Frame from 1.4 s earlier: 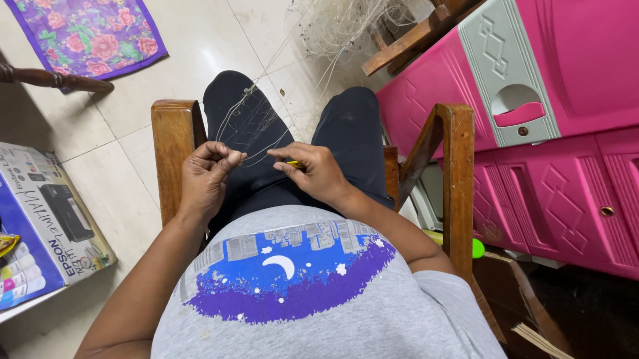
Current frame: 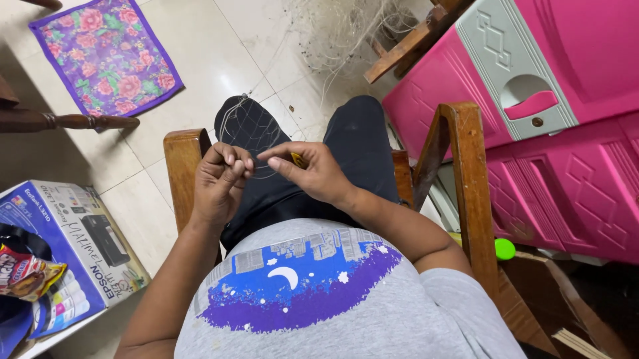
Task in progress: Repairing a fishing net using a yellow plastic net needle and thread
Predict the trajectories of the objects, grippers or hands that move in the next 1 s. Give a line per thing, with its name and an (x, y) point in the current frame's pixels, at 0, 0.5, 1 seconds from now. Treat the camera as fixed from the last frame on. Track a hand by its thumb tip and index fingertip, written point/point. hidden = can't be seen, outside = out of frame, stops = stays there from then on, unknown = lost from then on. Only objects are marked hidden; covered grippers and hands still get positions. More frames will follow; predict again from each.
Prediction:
clear nylon fishing net: (250, 132) (253, 135) (266, 136)
left hand: (240, 162)/(227, 162) (238, 159)/(225, 161) (260, 166)/(251, 170)
right hand: (269, 159)/(258, 153) (278, 173)/(273, 167) (269, 160)/(267, 156)

